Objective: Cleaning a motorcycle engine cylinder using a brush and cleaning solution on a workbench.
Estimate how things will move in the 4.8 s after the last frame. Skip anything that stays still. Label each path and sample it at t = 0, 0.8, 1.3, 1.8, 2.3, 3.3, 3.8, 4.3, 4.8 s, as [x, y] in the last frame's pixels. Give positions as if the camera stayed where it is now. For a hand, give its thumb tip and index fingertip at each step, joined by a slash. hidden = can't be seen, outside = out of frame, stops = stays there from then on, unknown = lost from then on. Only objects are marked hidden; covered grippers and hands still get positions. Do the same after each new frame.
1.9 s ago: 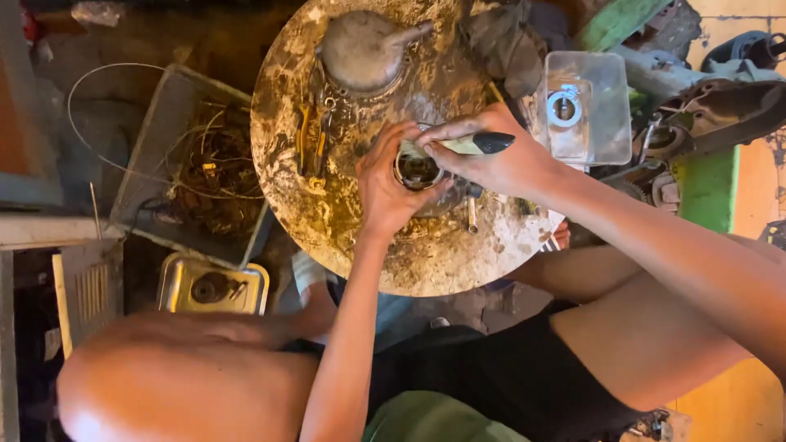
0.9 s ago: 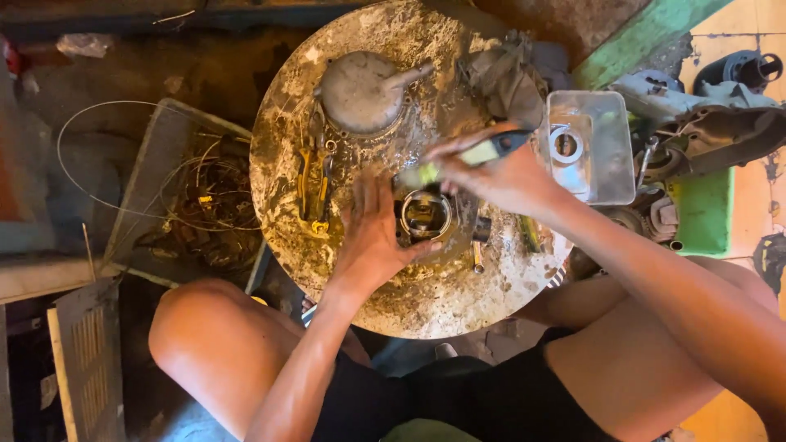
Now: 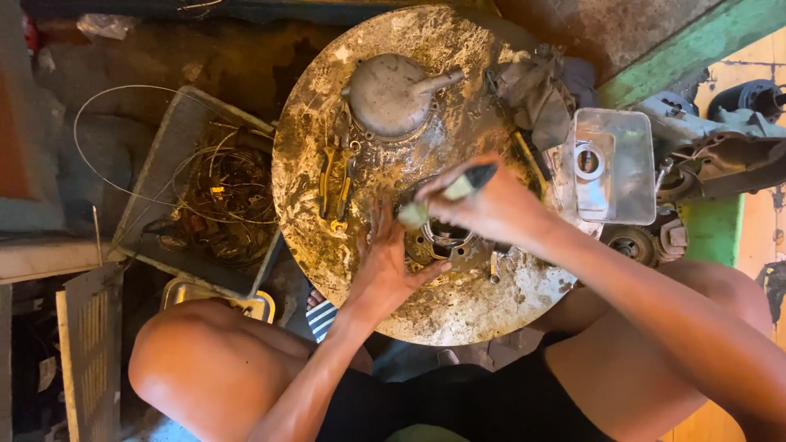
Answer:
paintbrush with pale green and black handle: [452, 192] [510, 183] [527, 197] [556, 224] [562, 240] [567, 202] [572, 197] [559, 209] [561, 200]
left hand: [457, 264]/[408, 201] [463, 256]/[416, 185] [467, 254]/[433, 183] [467, 253]/[438, 184] stops
right hand: [425, 204]/[418, 199] [480, 200]/[491, 172] [506, 201]/[496, 190] [538, 215]/[527, 206] [540, 241]/[518, 236] [551, 193]/[539, 183] [556, 185]/[543, 176] [546, 199]/[529, 189] [544, 188]/[529, 175]

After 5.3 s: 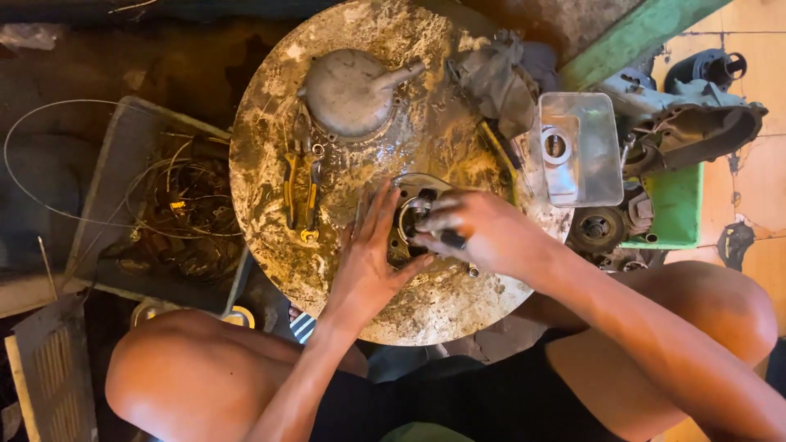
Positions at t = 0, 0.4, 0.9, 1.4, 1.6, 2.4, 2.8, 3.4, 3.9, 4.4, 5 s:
paintbrush with pale green and black handle: [442, 235] [446, 228] [450, 224] [469, 197] [437, 211] [476, 158] [446, 163] [461, 155] [502, 153] [512, 155] [614, 137]
left hand: [431, 261]/[397, 184] [431, 264]/[395, 185] [421, 283]/[384, 177] [416, 278]/[383, 187] [413, 276]/[381, 188] [420, 260]/[385, 190] [427, 261]/[385, 191] [428, 258]/[387, 192] [426, 259]/[388, 191] [427, 259]/[389, 190] [443, 256]/[402, 175]
right hand: [428, 247]/[426, 240] [412, 241]/[404, 231] [419, 237]/[419, 233] [449, 183]/[450, 199] [416, 212]/[415, 215] [466, 151]/[462, 160] [440, 155]/[436, 163] [458, 143]/[451, 151] [498, 155]/[495, 159] [503, 145]/[493, 149] [606, 134]/[598, 124]

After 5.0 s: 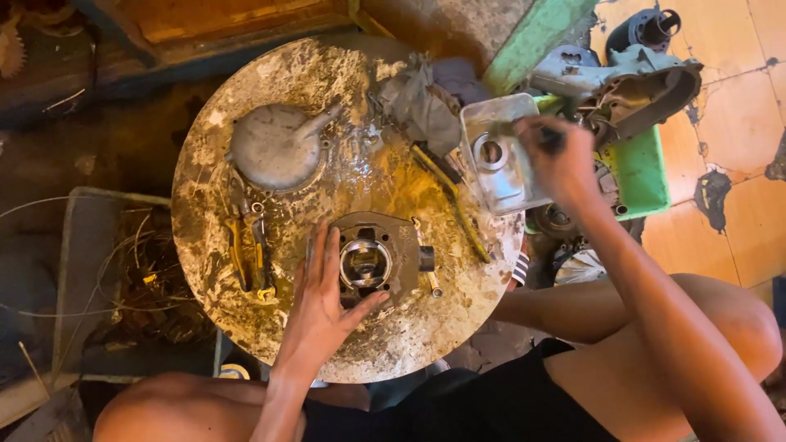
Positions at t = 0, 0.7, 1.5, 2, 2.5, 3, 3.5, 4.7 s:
paintbrush with pale green and black handle: [534, 136] [447, 227] [380, 270] [374, 267] [388, 266] [404, 251] [397, 257] [377, 271]
left hand: [385, 293]/[330, 222] [387, 295]/[363, 276] [364, 293]/[343, 268] [362, 289]/[337, 252] stops
right hand: [525, 135]/[518, 126] [428, 223]/[418, 222] [360, 290]/[353, 285] [358, 284]/[359, 281] [375, 261]/[367, 272] [393, 242]/[383, 256] [383, 250]/[376, 263] [361, 287]/[356, 287]

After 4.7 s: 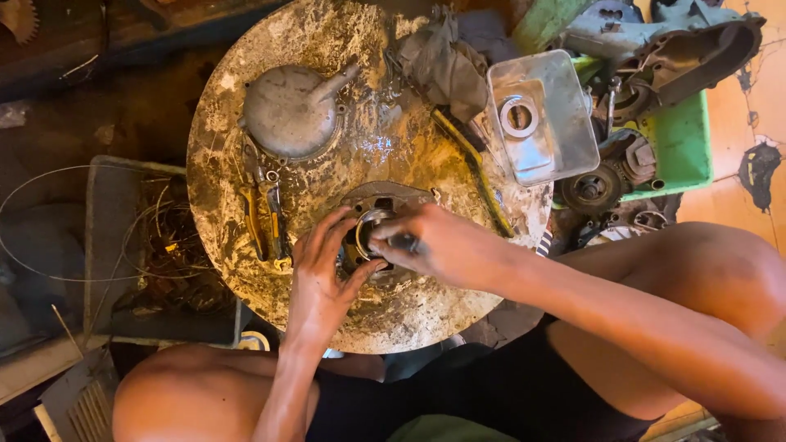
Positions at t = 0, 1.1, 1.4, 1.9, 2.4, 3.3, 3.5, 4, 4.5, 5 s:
paintbrush with pale green and black handle: [397, 241] [392, 237] [392, 226] [389, 235] [398, 245] [402, 243] [400, 244] [392, 243] [387, 248] [404, 224]
left hand: [378, 260]/[354, 222] [378, 261]/[353, 219] [379, 261]/[353, 220] [379, 263]/[355, 221] [378, 264]/[355, 221] [377, 267]/[355, 219] [377, 267]/[354, 221] [374, 266]/[353, 221] [374, 263]/[352, 220] [406, 257]/[357, 204]
right hand: [380, 256]/[375, 257] [387, 249]/[383, 250] [373, 254]/[376, 251] [363, 255]/[375, 253] [382, 270]/[378, 275] [383, 251]/[390, 262] [382, 261]/[392, 274] [387, 264]/[386, 267] [387, 259]/[377, 257] [383, 243]/[387, 247]

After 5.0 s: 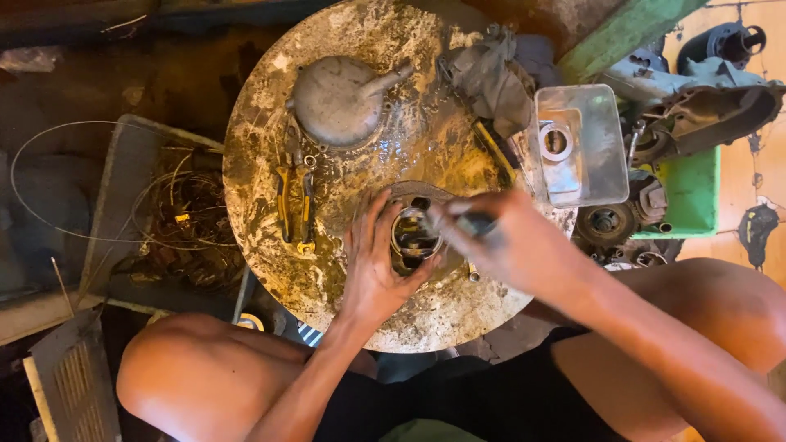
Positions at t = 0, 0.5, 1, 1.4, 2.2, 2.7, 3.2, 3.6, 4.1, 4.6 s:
paintbrush with pale green and black handle: [457, 222] [462, 233] [519, 232] [520, 228] [541, 221] [526, 238] [501, 310] [477, 312] [535, 226] [550, 250]
left hand: [439, 257]/[401, 197] [438, 245]/[415, 189] [442, 248]/[422, 198] [436, 236]/[414, 186] [441, 236]/[420, 187] [441, 216]/[413, 178] [413, 233]/[412, 179] [410, 227]/[412, 179] [446, 232]/[427, 190] [446, 229]/[429, 193]
right hand: [435, 237]/[435, 242] [439, 239]/[436, 245] [492, 224]/[490, 219] [493, 218]/[482, 211] [512, 197]/[503, 191] [504, 224]/[489, 218] [471, 279]/[457, 270] [458, 293]/[451, 275] [518, 205]/[495, 201] [531, 225]/[507, 216]

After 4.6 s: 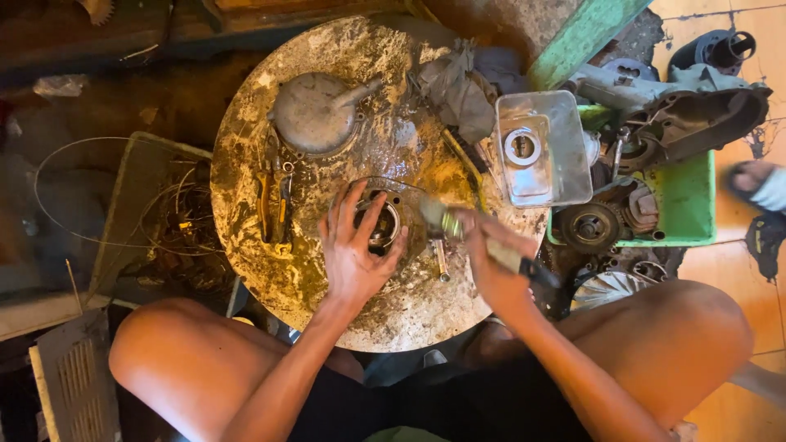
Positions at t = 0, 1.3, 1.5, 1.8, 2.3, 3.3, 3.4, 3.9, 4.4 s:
paintbrush with pale green and black handle: [489, 244] [484, 301] [481, 257] [458, 214] [441, 173] [422, 164] [430, 169] [417, 189] [417, 181]
left hand: [404, 229]/[387, 196] [405, 229]/[387, 196] [384, 237]/[370, 186] [364, 241]/[358, 188] [335, 242]/[352, 186] [337, 237]/[340, 186] [339, 235]/[342, 187] stops
right hand: [469, 220]/[450, 213] [448, 280]/[443, 265] [453, 233]/[444, 225] [428, 193]/[419, 189] [416, 161]/[413, 161] [400, 158]/[402, 156] [404, 160]/[404, 165] [388, 178]/[388, 179] [395, 173]/[393, 177]

